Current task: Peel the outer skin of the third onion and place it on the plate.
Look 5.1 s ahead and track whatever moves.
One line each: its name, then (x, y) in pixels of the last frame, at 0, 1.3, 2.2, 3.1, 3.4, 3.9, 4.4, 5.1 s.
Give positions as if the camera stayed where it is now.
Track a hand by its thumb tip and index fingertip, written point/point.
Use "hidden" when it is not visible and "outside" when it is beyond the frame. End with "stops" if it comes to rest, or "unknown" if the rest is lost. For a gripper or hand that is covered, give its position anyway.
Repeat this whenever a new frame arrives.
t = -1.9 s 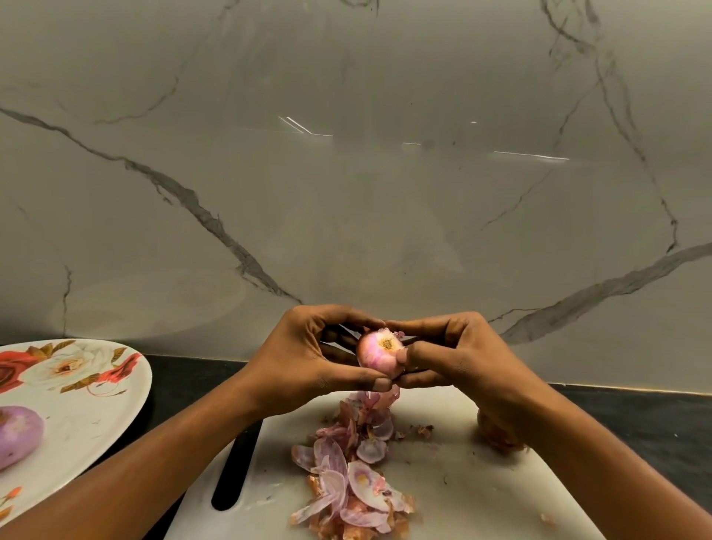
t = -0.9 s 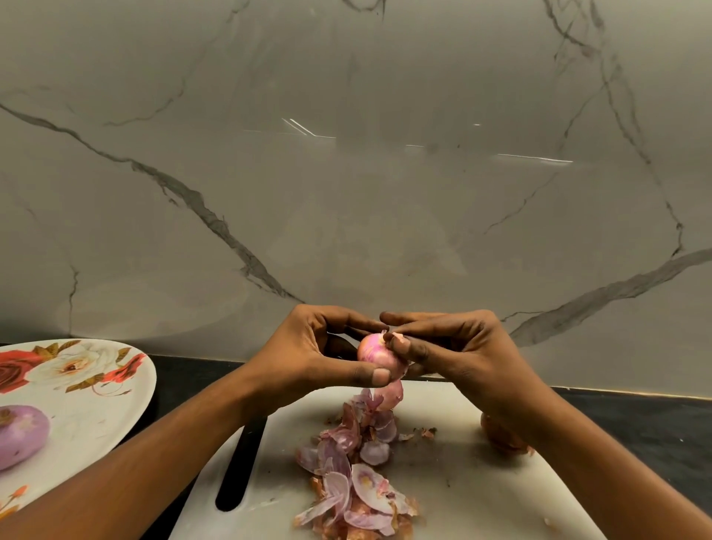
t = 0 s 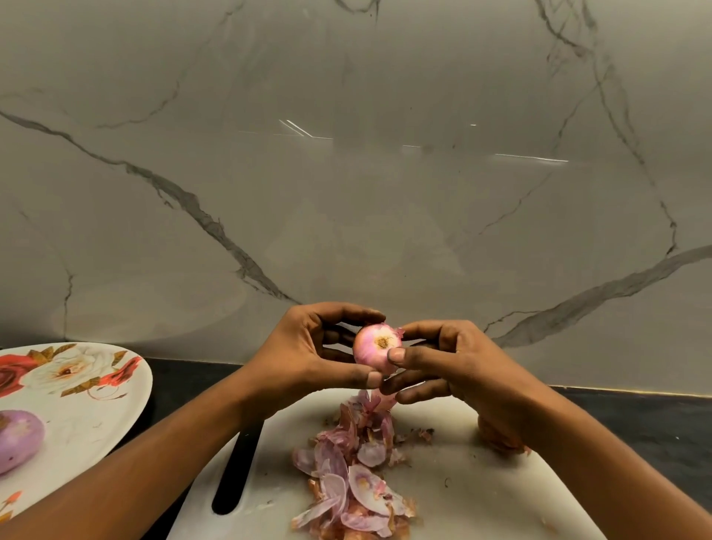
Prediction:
left hand: (374, 380)/(379, 320) (381, 383)/(377, 326) (379, 382)/(373, 327) (377, 376)/(366, 323) (381, 383)/(371, 329) (381, 377)/(370, 322) (382, 371)/(368, 331) (385, 368)/(368, 319)
right hand: (394, 356)/(382, 341) (391, 357)/(376, 344) (400, 354)/(380, 345) (403, 348)/(388, 340) (394, 355)/(390, 340) (406, 348)/(392, 341) (391, 363)/(389, 365) (410, 352)/(407, 361)

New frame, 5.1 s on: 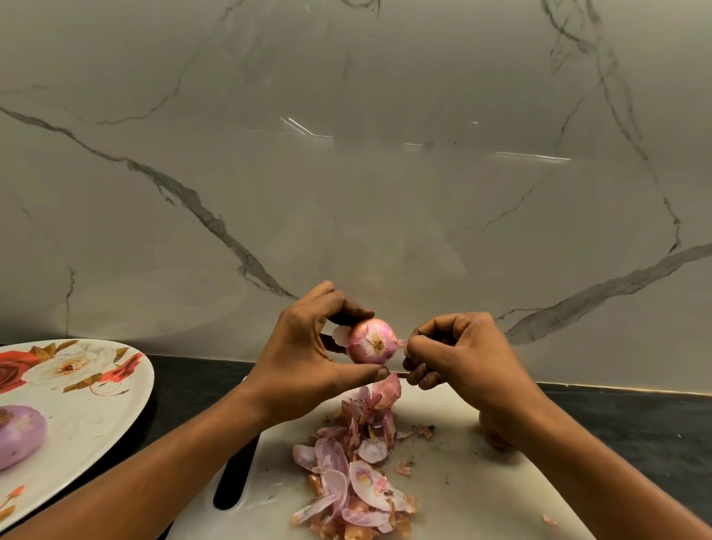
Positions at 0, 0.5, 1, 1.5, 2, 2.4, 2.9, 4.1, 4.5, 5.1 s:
small red onion: (373, 342) (371, 328) (370, 345) (373, 337) (364, 314) (373, 331) (378, 339) (372, 323) stops
left hand: (387, 365)/(369, 316) (377, 359)/(369, 301) (375, 371)/(375, 316) (375, 365)/(373, 313) (356, 336)/(361, 293) (362, 354)/(371, 302) (374, 367)/(377, 313) (379, 351)/(359, 303) (378, 354)/(354, 307) (374, 350)/(351, 308)
right hand: (412, 348)/(408, 358) (404, 357)/(405, 352) (400, 353)/(397, 358) (409, 346)/(407, 354) (409, 358)/(409, 367) (403, 355)/(390, 341) (392, 355)/(383, 342) (395, 339)/(384, 324) (393, 339)/(379, 327) (399, 337)/(382, 331)

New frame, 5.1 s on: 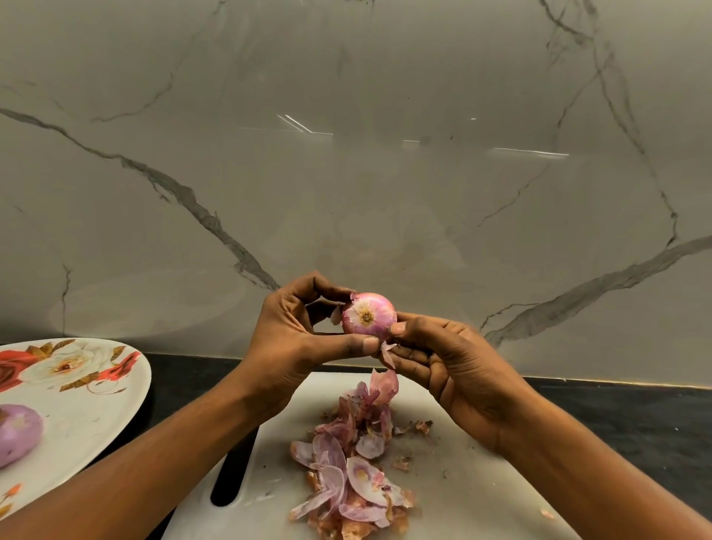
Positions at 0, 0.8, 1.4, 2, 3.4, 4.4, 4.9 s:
small red onion: (369, 316) (366, 320) (370, 321) (368, 315) (371, 319) (366, 315) (378, 330)
left hand: (370, 346)/(348, 304) (371, 344)/(352, 303) (376, 351)/(355, 304) (364, 333)/(362, 291) (367, 343)/(362, 295) (349, 295)/(370, 310) (363, 313)/(384, 327)
right hand: (395, 332)/(378, 327) (389, 338)/(381, 347) (397, 345)/(389, 354) (395, 344)/(389, 342) (401, 336)/(397, 348) (391, 339)/(389, 309) (396, 338)/(390, 313)

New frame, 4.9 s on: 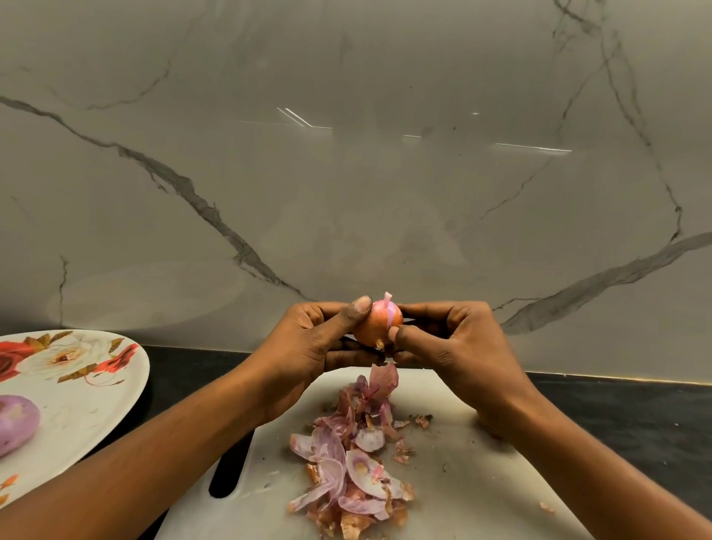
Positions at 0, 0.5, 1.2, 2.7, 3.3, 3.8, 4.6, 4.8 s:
small red onion: (378, 323) (375, 325) (378, 323) (374, 322) (367, 311) (341, 305) (377, 315) (378, 317)
left hand: (363, 306)/(384, 320) (361, 305)/(379, 311) (373, 320)/(382, 306) (372, 320)/(371, 311) (360, 305)/(374, 297) (315, 294)/(351, 289) (362, 302)/(382, 304) (362, 306)/(381, 310)
right hand: (397, 331)/(391, 306) (390, 335)/(386, 310) (395, 338)/(387, 306) (397, 327)/(395, 327) (423, 311)/(424, 319) (426, 326)/(429, 338) (396, 330)/(391, 312) (398, 330)/(390, 316)

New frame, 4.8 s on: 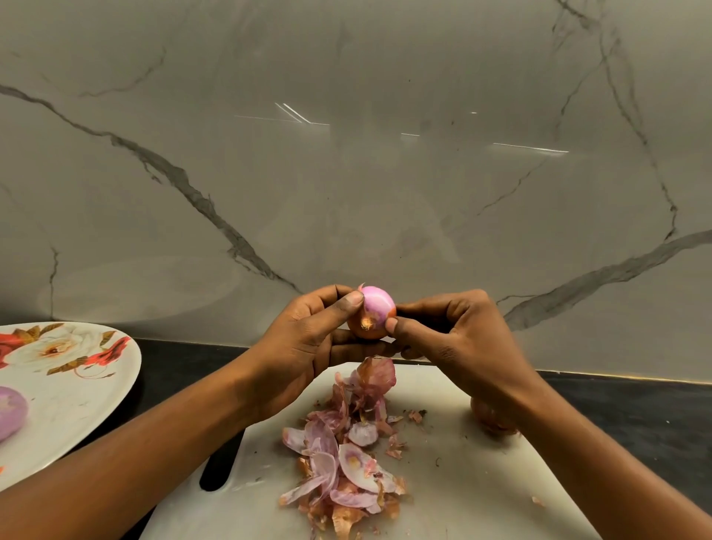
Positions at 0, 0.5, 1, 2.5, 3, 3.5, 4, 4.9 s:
small red onion: (373, 312) (373, 314) (370, 306) (352, 318) (352, 321) (364, 304) (377, 314) (368, 324)
left hand: (357, 300)/(376, 304) (358, 302)/(375, 305) (355, 296)/(375, 291) (325, 297)/(365, 302) (328, 298)/(364, 304) (342, 289)/(373, 289) (362, 322)/(378, 291) (360, 346)/(364, 300)
right hand: (392, 324)/(385, 311) (390, 328)/(386, 314) (403, 314)/(391, 298) (381, 345)/(375, 307) (402, 316)/(396, 309) (383, 335)/(382, 313) (386, 346)/(385, 314) (392, 335)/(381, 316)

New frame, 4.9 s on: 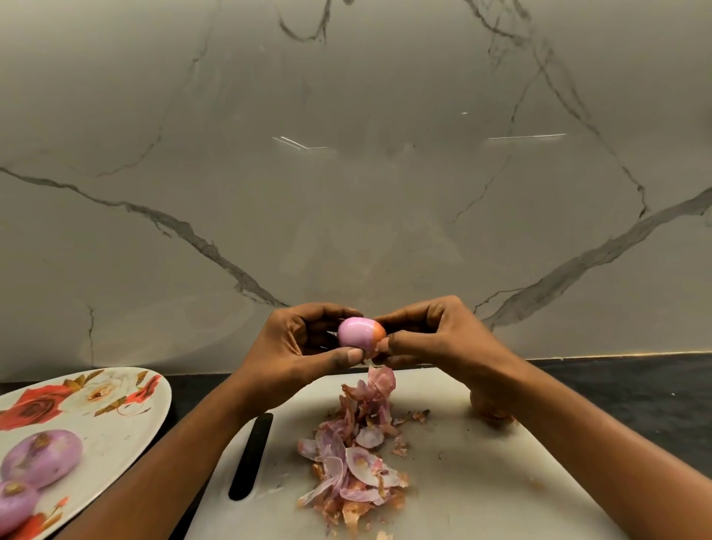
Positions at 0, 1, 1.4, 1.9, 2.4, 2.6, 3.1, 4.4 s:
right hand: (382, 344)/(372, 328) (376, 354)/(368, 335) (384, 350)/(370, 330) (402, 330)/(389, 334) (380, 349)/(370, 331) (386, 344)/(373, 330) (376, 349)/(368, 337) (377, 335)/(381, 334)

